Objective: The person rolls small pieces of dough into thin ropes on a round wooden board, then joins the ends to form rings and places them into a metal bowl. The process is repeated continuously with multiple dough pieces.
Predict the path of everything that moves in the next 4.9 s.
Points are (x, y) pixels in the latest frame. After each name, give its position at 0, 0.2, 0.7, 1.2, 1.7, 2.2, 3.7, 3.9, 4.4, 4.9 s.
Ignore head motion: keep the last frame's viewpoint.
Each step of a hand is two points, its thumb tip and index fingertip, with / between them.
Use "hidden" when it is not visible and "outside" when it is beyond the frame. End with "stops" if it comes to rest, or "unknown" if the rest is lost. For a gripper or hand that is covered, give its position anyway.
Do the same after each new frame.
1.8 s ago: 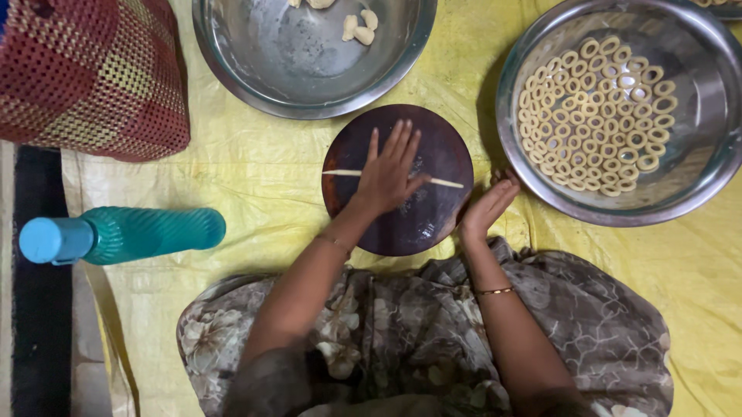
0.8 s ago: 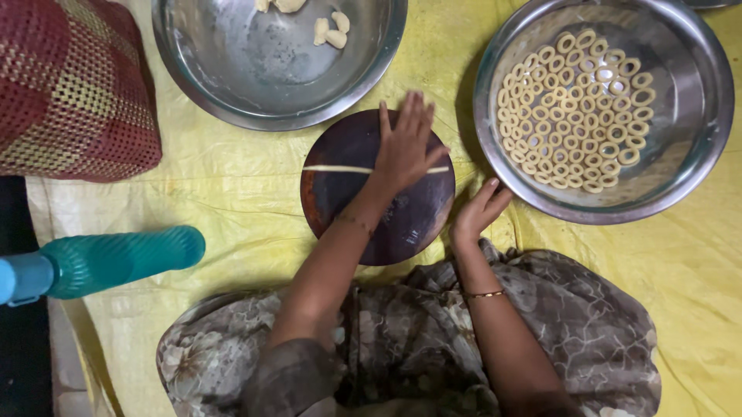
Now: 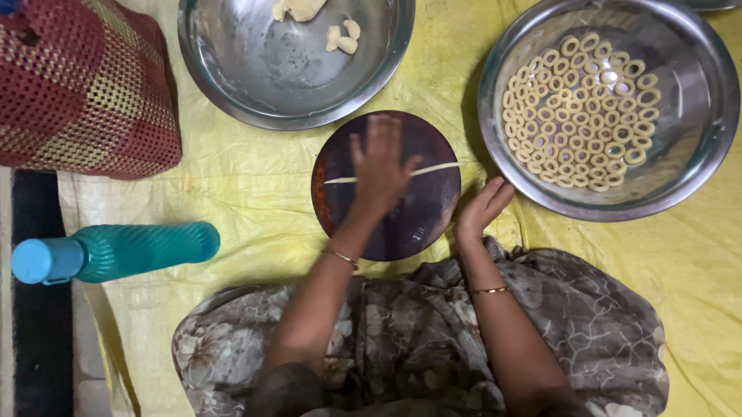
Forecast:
thin dough rope: (391, 175) (391, 178) (395, 212) (391, 176) (393, 214) (394, 215) (407, 186) (405, 206) (412, 190) (408, 188)
left hand: (420, 157)/(393, 119) (394, 173)/(370, 131) (391, 247)/(364, 200) (385, 142)/(363, 103) (381, 226)/(353, 178) (329, 113)/(316, 72) (292, 202)/(289, 191) (292, 203)/(292, 192) (293, 200)/(293, 190) (296, 199)/(298, 188)
right hand: (499, 180)/(507, 171) (498, 178)/(507, 170) (498, 177)/(502, 170) (498, 178)/(505, 170) (497, 178)/(502, 172) (502, 179)/(512, 169) (305, 178)/(312, 137) (310, 225)/(315, 181) (340, 197)/(351, 157) (337, 197)/(346, 157)

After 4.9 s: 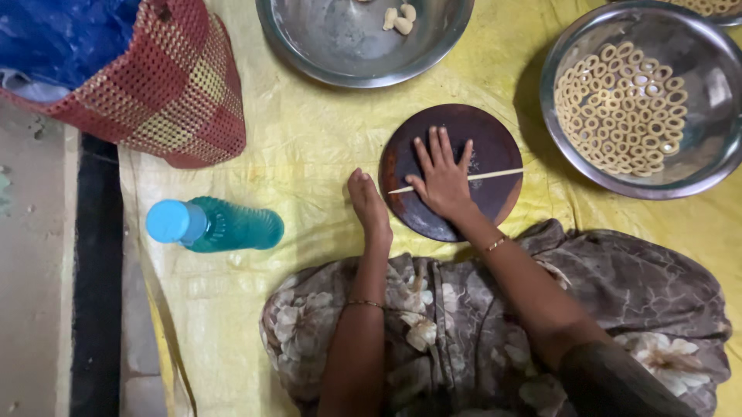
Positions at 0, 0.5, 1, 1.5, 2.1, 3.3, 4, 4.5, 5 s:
thin dough rope: (456, 178) (456, 186) (459, 179) (456, 167) (457, 185) (454, 196) (453, 168) (449, 197) (448, 171)
right hand: (408, 175)/(420, 138) (385, 197)/(388, 159) (383, 177)/(389, 138) (377, 149)/(385, 112) (418, 171)/(430, 134) (447, 193)/(462, 158) (453, 128)/(468, 98) (480, 178)/(495, 146) (476, 121)/(491, 92)

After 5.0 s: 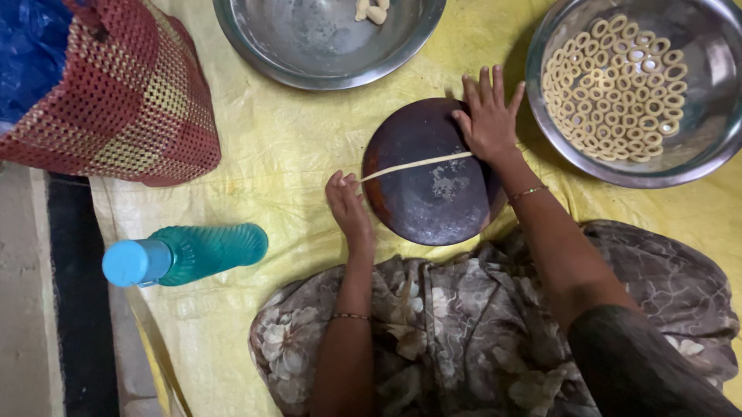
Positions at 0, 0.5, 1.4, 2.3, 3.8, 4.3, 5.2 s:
thin dough rope: (431, 161) (439, 195) (445, 189) (443, 190) stops
left hand: (342, 182)/(340, 171) (350, 182)/(345, 171) (471, 193)/(467, 176) (461, 178)/(466, 180) (470, 185)/(473, 193) (470, 188)/(473, 195) (478, 189)/(480, 177)
right hand: (453, 112)/(467, 77) (500, 191)/(509, 154) (505, 174)/(506, 163) (504, 181)/(498, 172) (487, 183)/(485, 173) (484, 190)/(481, 182) (488, 184)/(487, 164)

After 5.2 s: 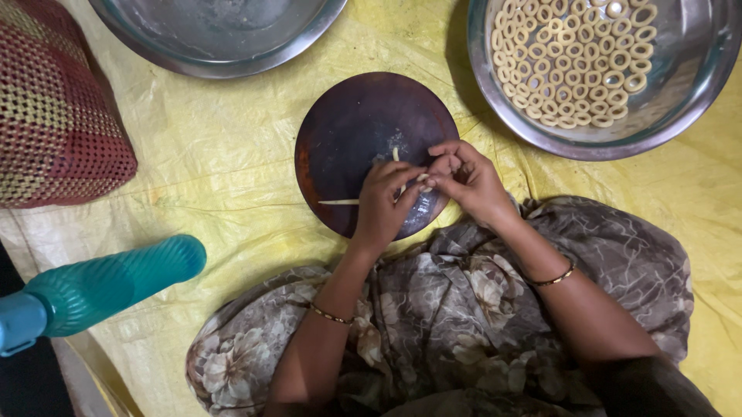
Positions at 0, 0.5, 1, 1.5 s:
small dough ring: (424, 182) (407, 175) (403, 179) (407, 170)
left hand: (419, 184)/(421, 170) (407, 175)/(408, 177) (395, 169)/(402, 176) (397, 165)/(402, 169)

